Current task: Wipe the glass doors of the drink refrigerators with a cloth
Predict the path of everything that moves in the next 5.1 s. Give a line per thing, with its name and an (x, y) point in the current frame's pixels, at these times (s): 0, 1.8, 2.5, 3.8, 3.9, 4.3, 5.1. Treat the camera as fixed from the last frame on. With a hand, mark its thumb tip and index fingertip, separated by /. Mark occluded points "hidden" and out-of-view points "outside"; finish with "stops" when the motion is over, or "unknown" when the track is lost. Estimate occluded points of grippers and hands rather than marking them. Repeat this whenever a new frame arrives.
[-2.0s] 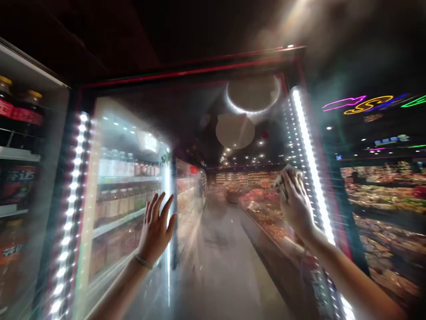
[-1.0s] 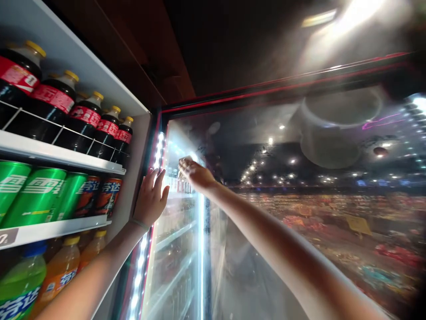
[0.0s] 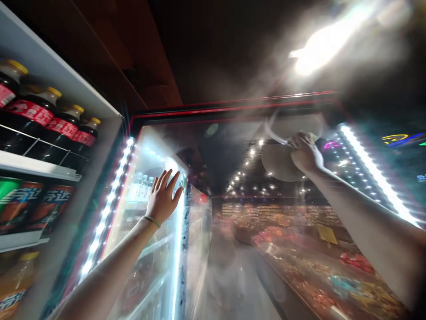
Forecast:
crumpled white cloth: (303, 140) (283, 143) (153, 186) (190, 272) (174, 268) (173, 302) outside
left hand: (181, 187)/(180, 172) (141, 210)/(142, 193) (130, 269)/(136, 246) (134, 284)/(137, 255) (133, 298)/(138, 267) outside outside
right hand: (288, 145)/(281, 132) (268, 145)/(261, 136) (159, 197)/(145, 185) (184, 300)/(175, 272) (169, 304)/(159, 283) outside/(155, 316) outside

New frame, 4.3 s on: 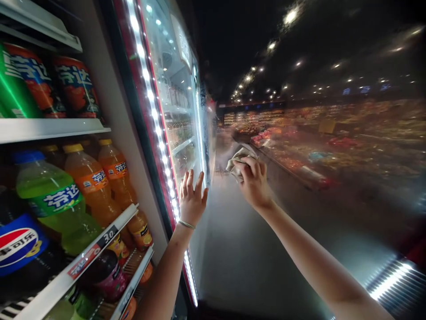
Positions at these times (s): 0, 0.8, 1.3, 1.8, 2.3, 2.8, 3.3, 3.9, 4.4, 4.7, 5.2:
crumpled white cloth: (240, 161) (221, 176) (203, 196) (215, 145) (192, 164) (190, 190) (213, 191) (227, 203) (246, 211) (244, 201) (263, 205)
left hand: (206, 189)/(203, 174) (196, 201)/(195, 188) (190, 206)/(188, 192) (193, 199)/(190, 185) (197, 203)/(194, 189) (187, 217)/(185, 203) (184, 224)/(182, 210) (210, 219)/(209, 202) (207, 221)/(206, 202) (215, 218)/(209, 200) (231, 224)/(233, 205)
right hand: (236, 176)/(229, 168) (218, 188)/(210, 180) (203, 194)/(190, 191) (213, 167)/(200, 158) (205, 169)/(187, 167) (195, 193)/(179, 192) (213, 201)/(202, 193) (234, 204)/(226, 199) (246, 207)/(241, 200) (249, 207)/(241, 200) (263, 211)/(259, 203)

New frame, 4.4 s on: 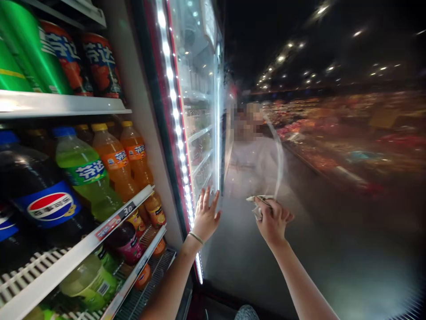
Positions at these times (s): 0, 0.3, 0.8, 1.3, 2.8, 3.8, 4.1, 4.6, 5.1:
crumpled white cloth: (261, 205) (260, 196) (282, 203) (311, 196) (371, 207) (392, 209) (366, 199) (409, 213) outside
left hand: (218, 209)/(219, 192) (226, 208)/(222, 190) (243, 216)/(247, 198) (263, 209)/(261, 191) (319, 227)/(327, 205) (323, 212)/(337, 192) (314, 213)/(324, 192) (332, 218)/(342, 198) (356, 219)/(362, 196)
right hand: (262, 202)/(257, 194) (266, 202)/(257, 194) (282, 209)/(277, 200) (308, 201)/(300, 192) (372, 224)/(363, 211) (387, 214)/(379, 202) (374, 211)/(366, 197) (401, 222)/(391, 205) outside

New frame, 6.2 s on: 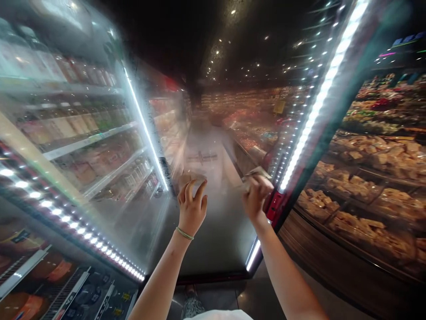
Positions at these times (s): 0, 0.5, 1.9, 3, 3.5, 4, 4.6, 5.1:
crumpled white cloth: (256, 180) (272, 175) (241, 204) (230, 205) (225, 202) (223, 187) (196, 194) (198, 202)
left hand: (204, 195)/(206, 182) (208, 195)/(210, 183) (198, 205)/(199, 193) (192, 207)/(192, 195) (186, 206)/(187, 194) (181, 205)/(182, 194) (179, 205)/(179, 194) (170, 207)/(170, 196)
right hand: (246, 190)/(242, 180) (259, 182)/(260, 168) (246, 206)/(243, 198) (230, 203)/(225, 195) (226, 202)/(216, 195) (221, 195)/(212, 186) (205, 199)/(195, 193) (202, 200)/(191, 194)

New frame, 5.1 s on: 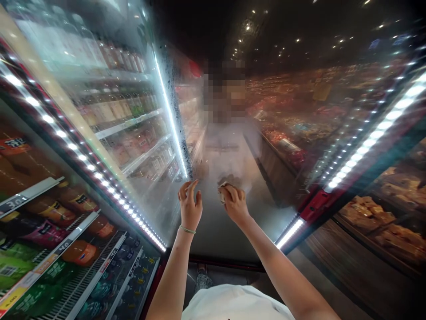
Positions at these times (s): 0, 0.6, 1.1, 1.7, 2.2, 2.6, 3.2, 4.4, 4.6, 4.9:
crumpled white cloth: (226, 190) (233, 159) (208, 175) (227, 180) (223, 160) (220, 159) (200, 185) (192, 178) (187, 156) (195, 159)
left hand: (198, 192)/(199, 182) (190, 192)/(193, 184) (186, 192)/(192, 186) (186, 193)/(192, 188) (182, 195)/(185, 187) (177, 193)/(180, 186) (173, 190)/(176, 183) (166, 188)/(167, 180) stops
right hand: (230, 190)/(219, 181) (228, 173)/(222, 163) (214, 177)/(205, 173) (222, 179)/(215, 175) (215, 171)/(211, 165) (212, 169)/(209, 165) (200, 181)/(194, 177) (197, 181)/(182, 179) (195, 173)/(180, 166) (197, 173)/(183, 169)

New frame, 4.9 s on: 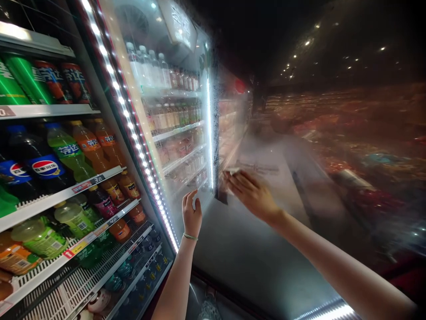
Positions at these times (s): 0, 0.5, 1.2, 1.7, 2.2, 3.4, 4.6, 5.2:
crumpled white cloth: (232, 176) (218, 170) (236, 166) (217, 164) (198, 174) (187, 180) (175, 176) (182, 170)
left hand: (196, 198)/(198, 190) (196, 199)/(197, 190) (189, 201)/(190, 193) (184, 190)/(185, 182) (183, 187)/(185, 179) (172, 189)/(174, 182) (162, 192)/(163, 185) (160, 194)/(161, 187)
right hand: (232, 191)/(218, 183) (222, 186)/(211, 182) (227, 180)/(217, 170) (217, 180)/(208, 172) (206, 184)/(198, 180) (195, 186)/(182, 180) (183, 180)/(169, 174) (183, 176)/(175, 173)

